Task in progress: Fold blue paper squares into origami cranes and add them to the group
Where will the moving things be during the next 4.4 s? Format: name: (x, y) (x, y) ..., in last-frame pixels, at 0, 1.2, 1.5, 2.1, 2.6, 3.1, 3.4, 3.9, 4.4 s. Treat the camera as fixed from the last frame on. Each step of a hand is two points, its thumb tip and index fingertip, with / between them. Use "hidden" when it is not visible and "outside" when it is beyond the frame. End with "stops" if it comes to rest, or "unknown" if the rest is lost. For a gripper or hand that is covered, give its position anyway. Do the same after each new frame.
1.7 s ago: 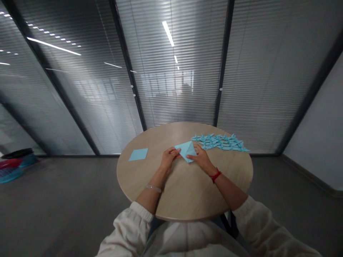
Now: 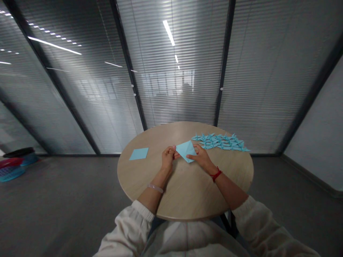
partly folded blue origami paper: (186, 150) (188, 149) (189, 150) (189, 150) (190, 148) (185, 153) (186, 155) (183, 156) (182, 157)
left hand: (176, 146)/(176, 150) (187, 154)/(185, 158) (188, 155)/(185, 159) (190, 157)/(189, 161) (188, 156)/(188, 161) (181, 149)/(184, 151) (183, 150)/(184, 153) (181, 149)/(181, 155) (180, 150)/(182, 152)
right hand: (187, 157)/(190, 148) (188, 154)/(191, 148) (188, 155)/(189, 149) (189, 154)/(188, 150) (190, 153)/(189, 149) (186, 156)/(185, 152) (191, 150)/(191, 150) (189, 154)/(184, 151) (187, 158)/(181, 155)

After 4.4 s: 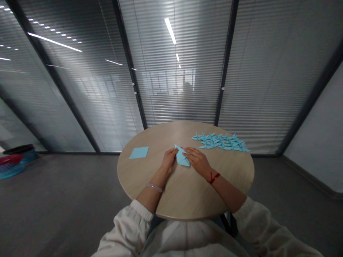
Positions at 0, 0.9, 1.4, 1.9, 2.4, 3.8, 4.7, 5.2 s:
partly folded blue origami paper: (182, 156) (184, 159) (185, 159) (185, 163) (184, 164) (185, 164) stops
left hand: (180, 149)/(182, 151) (185, 151)/(185, 150) (187, 152)/(186, 149) (184, 149)/(184, 150) (182, 148)/(182, 152) (186, 153)/(182, 157) unknown
right hand: (187, 157)/(181, 154) (185, 156)/(186, 161) (184, 159)/(185, 163) (184, 163)/(184, 165) (183, 166)/(184, 168) (183, 165)/(185, 167) (184, 159)/(188, 165) (185, 159)/(189, 164)

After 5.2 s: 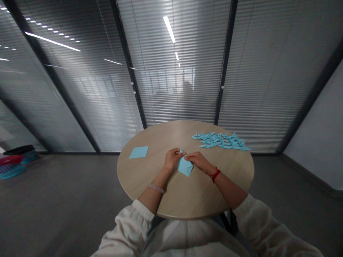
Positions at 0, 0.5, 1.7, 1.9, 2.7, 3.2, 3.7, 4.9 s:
partly folded blue origami paper: (185, 166) (180, 161) (185, 165) (185, 166) (180, 160) (183, 156) (188, 168) (190, 164)
left hand: (187, 153)/(183, 155) (179, 149)/(176, 152) (182, 149)/(180, 156) (180, 148)/(178, 158) (172, 145)/(176, 150) (183, 150)/(181, 155) (192, 162)/(188, 165) (190, 155)/(184, 163)
right hand: (185, 158)/(189, 164) (184, 159)/(185, 163) (184, 158)/(185, 161) (184, 159)/(185, 162) (185, 159)/(186, 162) (188, 154)/(188, 157) (187, 155)/(188, 158) (191, 151)/(190, 155)

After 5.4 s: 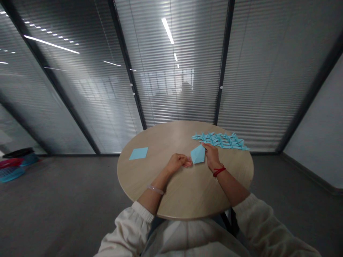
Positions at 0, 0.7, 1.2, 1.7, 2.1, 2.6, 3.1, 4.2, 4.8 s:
partly folded blue origami paper: (198, 154) (189, 165) (189, 165) (189, 168) (187, 165) (178, 155) (183, 156) (189, 157) (188, 160)
left hand: (191, 157)/(191, 162) (191, 159)/(184, 165) (191, 159)/(182, 164) (188, 155)/(187, 155) (182, 151)/(182, 153) (169, 144)/(168, 148) (173, 145)/(174, 149) (184, 157)/(187, 150) (189, 159)/(185, 161)
right hand: (200, 144)/(201, 146) (187, 155)/(188, 159) (196, 146)/(194, 148) (187, 156)/(187, 157) (187, 157)/(186, 158) (190, 153)/(189, 155) (188, 155)/(187, 151) (191, 151)/(188, 150) (188, 152)/(187, 148)

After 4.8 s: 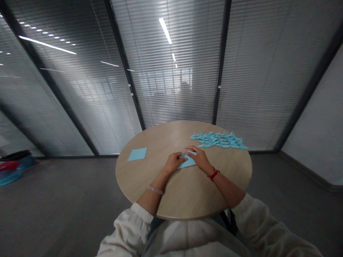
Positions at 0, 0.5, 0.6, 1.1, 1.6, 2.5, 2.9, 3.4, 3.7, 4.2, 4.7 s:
partly folded blue origami paper: (188, 160) (180, 154) (180, 154) (180, 152) (180, 149) (183, 147) (184, 149) stops
left hand: (188, 159)/(184, 161) (184, 154)/(183, 152) (183, 154)/(183, 151) (180, 155)/(179, 153) (180, 152)/(177, 151) (186, 154)/(184, 151) (186, 154)/(184, 152) (182, 151)/(181, 151) (180, 149)/(180, 150) stops
right hand: (187, 153)/(186, 149) (187, 159)/(179, 155) (186, 159)/(179, 155) (184, 162)/(179, 161) (181, 162)/(181, 162) (186, 154)/(188, 159) (185, 155)/(191, 143) (186, 156)/(187, 151) (186, 155)/(186, 152) stops

